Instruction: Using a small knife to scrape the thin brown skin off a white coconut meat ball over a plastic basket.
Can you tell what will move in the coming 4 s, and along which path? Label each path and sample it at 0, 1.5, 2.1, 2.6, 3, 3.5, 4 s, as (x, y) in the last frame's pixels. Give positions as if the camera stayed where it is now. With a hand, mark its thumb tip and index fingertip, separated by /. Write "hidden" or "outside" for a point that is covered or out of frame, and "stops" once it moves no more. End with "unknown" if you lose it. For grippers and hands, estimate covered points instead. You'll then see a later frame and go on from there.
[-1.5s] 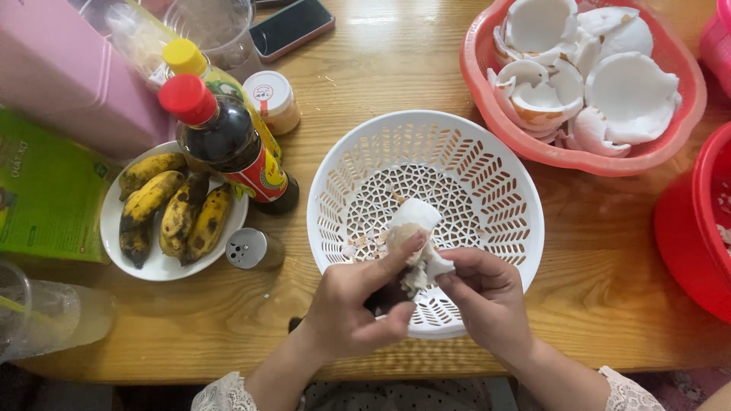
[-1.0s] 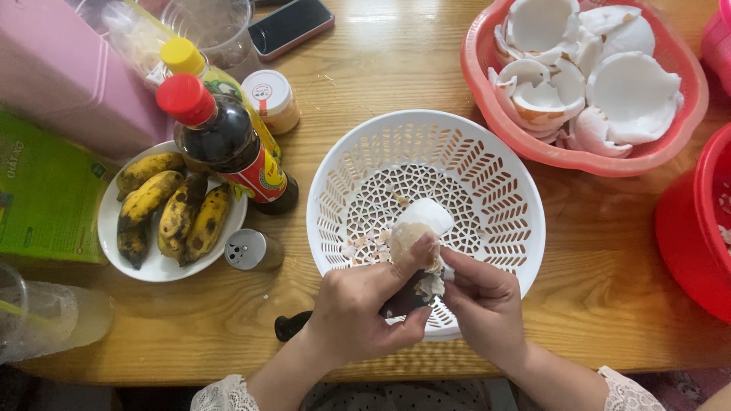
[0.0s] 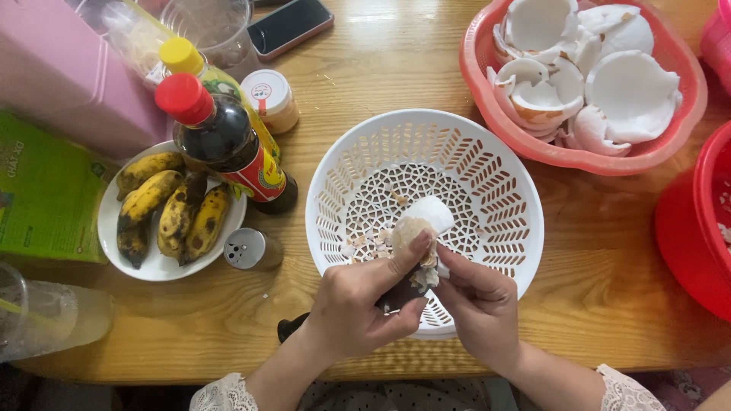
white coconut meat piece: (421, 228) (466, 209) (431, 239) (436, 218) (444, 229) (438, 223) (441, 231)
small black-handled knife: (391, 297) (385, 263) (347, 306) (376, 282) (394, 282) (399, 290) (401, 286)
left hand: (419, 300)/(423, 239) (407, 273)/(385, 212) (369, 271)/(403, 261) (396, 300)/(390, 228) (418, 293)/(413, 228) (423, 303)/(413, 232) (412, 292)/(425, 247)
right hand: (433, 286)/(438, 250) (476, 258)/(495, 224) (462, 282)/(469, 246) (470, 243)/(473, 208) (476, 251)/(446, 207) (446, 260)/(448, 211) (450, 273)/(457, 227)

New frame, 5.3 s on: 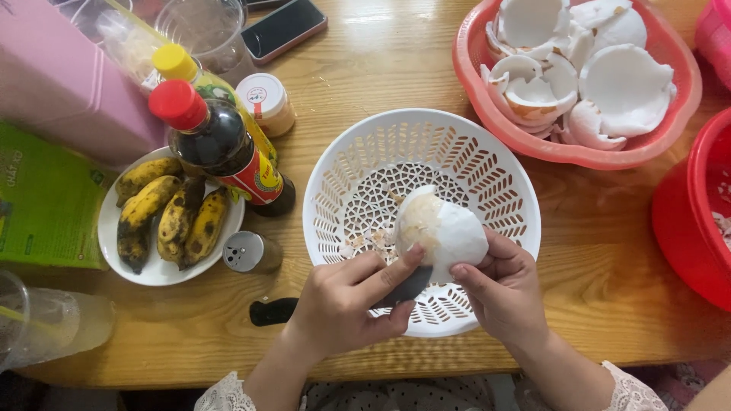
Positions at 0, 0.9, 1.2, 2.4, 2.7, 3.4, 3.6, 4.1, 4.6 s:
small black-handled knife: (396, 290) (397, 287) (390, 286) (384, 289) (382, 284) (394, 288) (391, 288) (377, 290) (392, 287)
left hand: (407, 294)/(419, 250) (415, 288)/(418, 246) (409, 290)/(409, 248) (404, 294)/(406, 246) (399, 286)/(404, 243) (403, 291)/(413, 250) (407, 288)/(409, 251) (392, 298)/(397, 242) (402, 292)/(408, 250)
right hand: (455, 271)/(459, 223) (448, 278)/(449, 248) (448, 276)/(446, 249) (440, 286)/(440, 257) (451, 277)/(444, 239) (444, 287)/(454, 251) (443, 285)/(449, 252) (456, 272)/(463, 239) (456, 276)/(461, 238)

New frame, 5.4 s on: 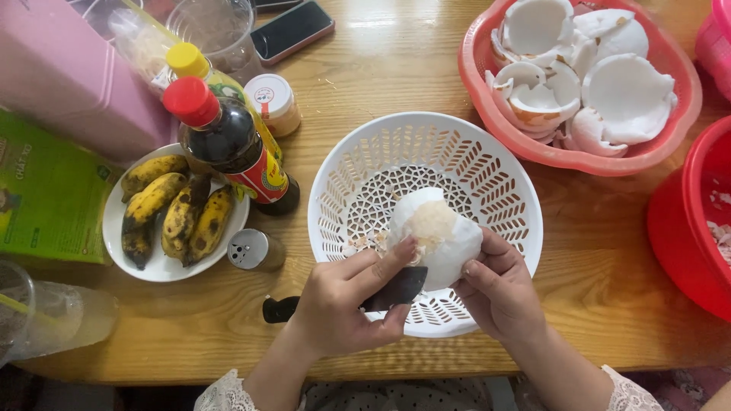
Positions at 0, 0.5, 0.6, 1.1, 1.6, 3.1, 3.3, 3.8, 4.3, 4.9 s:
white coconut meat piece: (435, 236) (436, 239) (435, 239) (438, 233) (434, 236) (422, 225) (420, 225) (422, 231) (418, 231) (417, 235)
left hand: (400, 301)/(408, 245) (396, 288)/(408, 246) (391, 290)/(407, 246) (396, 305)/(410, 242) (397, 288)/(406, 245) (404, 295)/(395, 222) (415, 293)/(412, 235) (413, 286)/(414, 240) (409, 300)/(411, 240) (399, 289)/(410, 246)
right hand: (468, 266)/(460, 229) (466, 272)/(460, 235) (467, 272)/(459, 231) (470, 269)/(470, 231) (467, 264)/(457, 226) (441, 260)/(443, 231) (440, 268)/(441, 230) (436, 280)/(440, 244) (434, 281)/(436, 246) (431, 289)/(436, 256)

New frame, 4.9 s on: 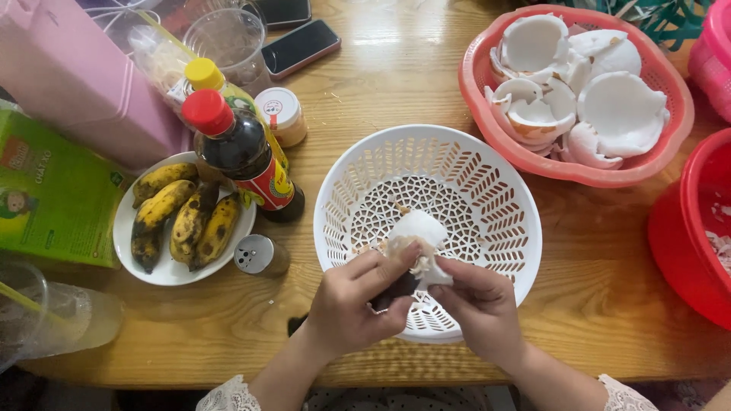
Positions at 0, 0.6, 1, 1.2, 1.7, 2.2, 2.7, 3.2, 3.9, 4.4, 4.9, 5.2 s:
left hand: (403, 293)/(415, 250) (416, 302)/(409, 240) (412, 294)/(417, 250) (406, 297)/(413, 250) (415, 302)/(411, 247) (409, 294)/(415, 254) (410, 306)/(412, 252) (400, 290)/(412, 256) (405, 297)/(413, 253) (406, 291)/(414, 259) (411, 304)/(414, 252) (406, 293)/(414, 256)
right hand: (434, 294)/(439, 261) (436, 294)/(438, 261) (435, 299)/(441, 275) (433, 302)/(436, 270) (444, 282)/(447, 252) (449, 291)/(448, 260) (450, 290)/(450, 257) (447, 291)/(446, 263) (449, 285)/(446, 254) (450, 284)/(447, 257) (446, 289)/(446, 262) (442, 291)/(444, 268)

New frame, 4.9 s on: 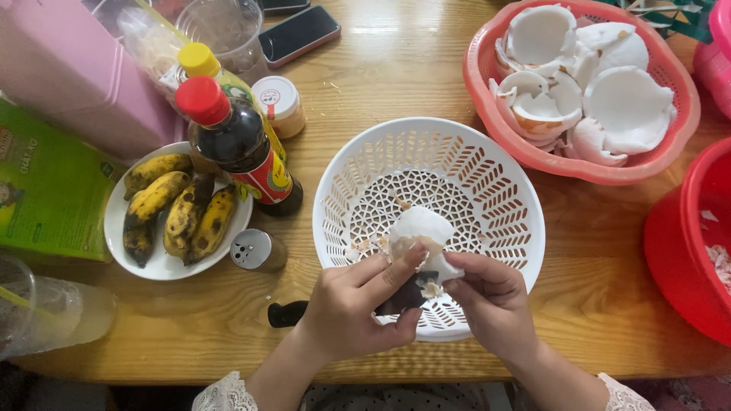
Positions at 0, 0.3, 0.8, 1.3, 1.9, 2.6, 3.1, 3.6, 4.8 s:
white coconut meat piece: (423, 239) (422, 241) (420, 244) (414, 241) (413, 244) (420, 245) (425, 244) (434, 245) (436, 252)
left hand: (414, 304)/(418, 251) (408, 293)/(418, 255) (404, 291)/(416, 253) (416, 298)/(423, 250) (414, 292)/(419, 257) (420, 313)/(412, 246) (414, 300)/(422, 254) (395, 309)/(404, 234) (406, 297)/(418, 249)
right hand: (448, 288)/(448, 260) (444, 290)/(446, 266) (443, 286)/(445, 255) (442, 289)/(442, 261) (434, 292)/(437, 267) (445, 293)/(444, 274) (437, 296)/(443, 277) (459, 276)/(463, 243) (453, 289)/(465, 264)

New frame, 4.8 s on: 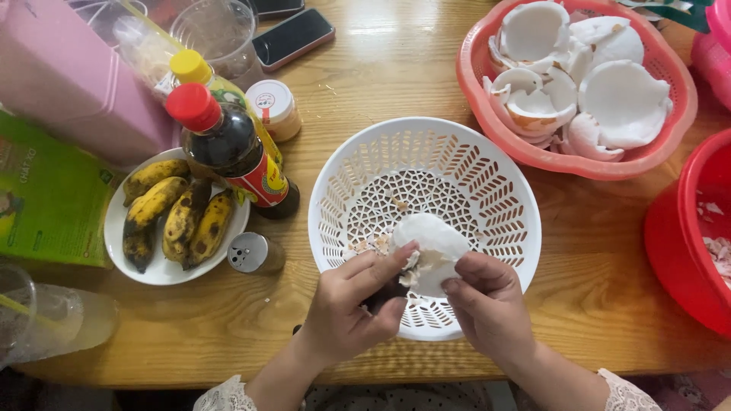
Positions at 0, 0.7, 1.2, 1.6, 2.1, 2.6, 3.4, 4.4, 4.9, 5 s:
white coconut meat piece: (431, 251) (418, 248) (420, 248) (411, 248) (419, 239) (419, 240) (424, 231) (428, 232) (427, 240) (424, 238)
small black-handled knife: (383, 295) (394, 296) (385, 304) (392, 293) (387, 295) (391, 298) (404, 297) (405, 295) (397, 291) (390, 291)
left hand: (400, 296)/(409, 248) (407, 291)/(414, 252) (401, 310)/(401, 249) (405, 290)/(411, 252) (405, 303)/(409, 244) (407, 305)/(418, 249) (423, 300)/(429, 251) (421, 300)/(421, 246) (414, 285)/(419, 247) (403, 289)/(411, 250)
right hand: (449, 287)/(460, 263) (439, 292)/(445, 270) (439, 288)/(445, 262) (431, 293)/(434, 271) (442, 271)/(447, 239) (450, 257)/(442, 242) (453, 262)/(452, 243) (455, 272)/(463, 250) (451, 276)/(459, 256) (452, 275)/(454, 251)

